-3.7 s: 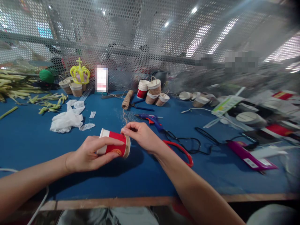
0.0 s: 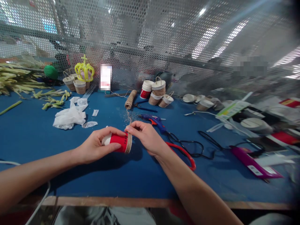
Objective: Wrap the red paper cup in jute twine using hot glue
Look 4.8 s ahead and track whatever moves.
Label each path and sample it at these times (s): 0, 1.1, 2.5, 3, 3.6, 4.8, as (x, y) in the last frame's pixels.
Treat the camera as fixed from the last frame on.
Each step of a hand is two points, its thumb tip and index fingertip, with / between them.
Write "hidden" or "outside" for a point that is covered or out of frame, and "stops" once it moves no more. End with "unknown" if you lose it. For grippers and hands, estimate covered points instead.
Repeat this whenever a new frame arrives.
red paper cup: (118, 141) (112, 133) (111, 131) (117, 142) (117, 145) (112, 134)
blue hot glue gun: (155, 121) (155, 121) (155, 121) (155, 121) (155, 121) (148, 125)
jute twine strand: (129, 128) (123, 126) (122, 123) (124, 126) (114, 116) (114, 116)
left hand: (120, 144)/(123, 137) (117, 129)/(117, 125) (114, 125)/(117, 117) (119, 137)/(125, 136) (120, 138)/(123, 140) (114, 127)/(116, 128)
right hand: (126, 127)/(128, 132) (123, 133)/(124, 135) (122, 134)/(125, 138) (127, 122)/(118, 125) (128, 124)/(122, 123) (141, 134)/(144, 138)

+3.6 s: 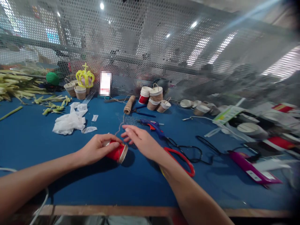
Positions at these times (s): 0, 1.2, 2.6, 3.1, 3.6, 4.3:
red paper cup: (116, 151) (111, 140) stops
blue hot glue gun: (154, 126) (146, 130) (141, 147) (142, 147) (143, 141) (143, 141)
left hand: (119, 144)/(122, 145) (113, 133)/(115, 133) (113, 131)/(114, 132) (113, 132)/(115, 133) stops
right hand: (126, 130)/(121, 129) (139, 139)/(143, 143) (137, 151)/(136, 152) (139, 151)/(140, 155) (139, 147)/(145, 154) (139, 147)/(150, 156)

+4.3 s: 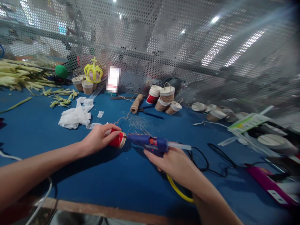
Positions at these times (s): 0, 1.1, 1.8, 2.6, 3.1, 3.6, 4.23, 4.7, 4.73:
blue hot glue gun: (150, 143) (148, 146) (151, 140) (151, 145) (148, 149) (150, 147) (153, 142) (154, 140) (155, 140)
left hand: (119, 132)/(121, 132) (118, 131)/(119, 132) (118, 137)/(123, 136) (119, 134)/(120, 133) (119, 131)/(120, 132) (118, 131)/(120, 132) (119, 134)/(121, 133) (119, 138)/(124, 135) (119, 138)/(124, 136)
right hand: (146, 150)/(157, 161) (146, 151)/(147, 157) (146, 146)/(158, 159) (147, 150)/(147, 155) (146, 153)/(148, 161) (148, 150)/(149, 157) (148, 148)/(158, 161) (147, 147)/(159, 159) (147, 147)/(159, 159)

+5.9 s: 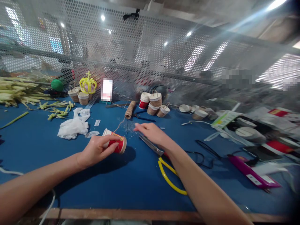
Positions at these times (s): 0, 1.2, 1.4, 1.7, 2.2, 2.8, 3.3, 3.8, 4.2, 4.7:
red paper cup: (115, 142) (115, 149) (116, 150) (118, 151) (118, 150) (118, 148) (118, 148) (112, 140) (112, 137) (114, 139)
jute twine strand: (120, 125) (129, 134) (129, 134) (129, 135) (129, 135) (128, 136) (126, 136) (125, 133) (125, 132) (124, 125)
left hand: (115, 143)/(120, 140) (119, 140)/(120, 140) (120, 141)/(121, 142) (121, 143)/(121, 143) (119, 145)/(122, 140) (117, 149)/(123, 144) (117, 149)/(123, 146) (113, 130)/(115, 130) (113, 130)/(115, 129) (114, 136)/(118, 134)
right hand: (135, 124)/(136, 132) (132, 126)/(132, 129) (131, 127)/(131, 130) (131, 127)/(131, 131) (129, 130)/(129, 133) (127, 133)/(127, 137) (125, 135)/(126, 139) (125, 132)/(124, 137) (127, 131)/(128, 135) (138, 124)/(142, 131)

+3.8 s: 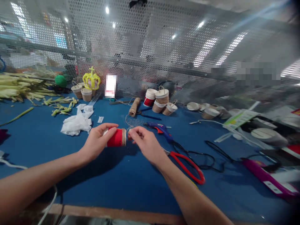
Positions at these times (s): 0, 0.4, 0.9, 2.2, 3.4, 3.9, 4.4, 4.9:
jute twine strand: (128, 131) (129, 130) (128, 123) (128, 123) (128, 123) (128, 123) (129, 129) (129, 130)
left hand: (117, 128)/(118, 128) (116, 128)/(118, 126) (118, 134)/(122, 132) (117, 133)/(122, 130) (116, 136)/(121, 132) (117, 138)/(122, 134) (117, 140)/(122, 132) (122, 131)/(123, 130)
right hand: (129, 130)/(128, 135) (131, 129)/(132, 133) (143, 122)/(147, 130) (141, 124)/(145, 130) (139, 128)/(144, 133) (137, 127)/(139, 129) (129, 131)/(129, 138) (128, 141)/(132, 143)

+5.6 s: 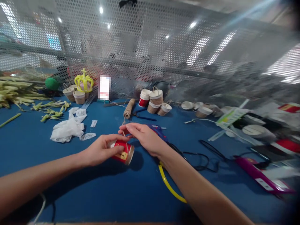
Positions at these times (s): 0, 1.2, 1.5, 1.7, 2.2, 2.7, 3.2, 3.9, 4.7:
red paper cup: (122, 151) (115, 144) stops
blue hot glue gun: (158, 131) (158, 125) (152, 140) (150, 143) (149, 147) (149, 149) (148, 149) (147, 144) (147, 144)
jute twine strand: (124, 134) (116, 126) stops
left hand: (125, 147)/(130, 142) (117, 140)/(120, 139) (117, 138)/(119, 138) (117, 138)/(119, 138) (118, 138)/(120, 138) (117, 138)/(119, 138) (118, 139)/(120, 139) (117, 144)/(121, 140) (117, 143)/(121, 139)
right hand: (125, 125)/(119, 130) (151, 135)/(154, 140) (144, 150)/(149, 155) (143, 150)/(151, 159) (144, 152)/(144, 156) (143, 156)/(148, 163) (144, 154)/(146, 158) (144, 150)/(147, 157) (143, 149)/(145, 156)

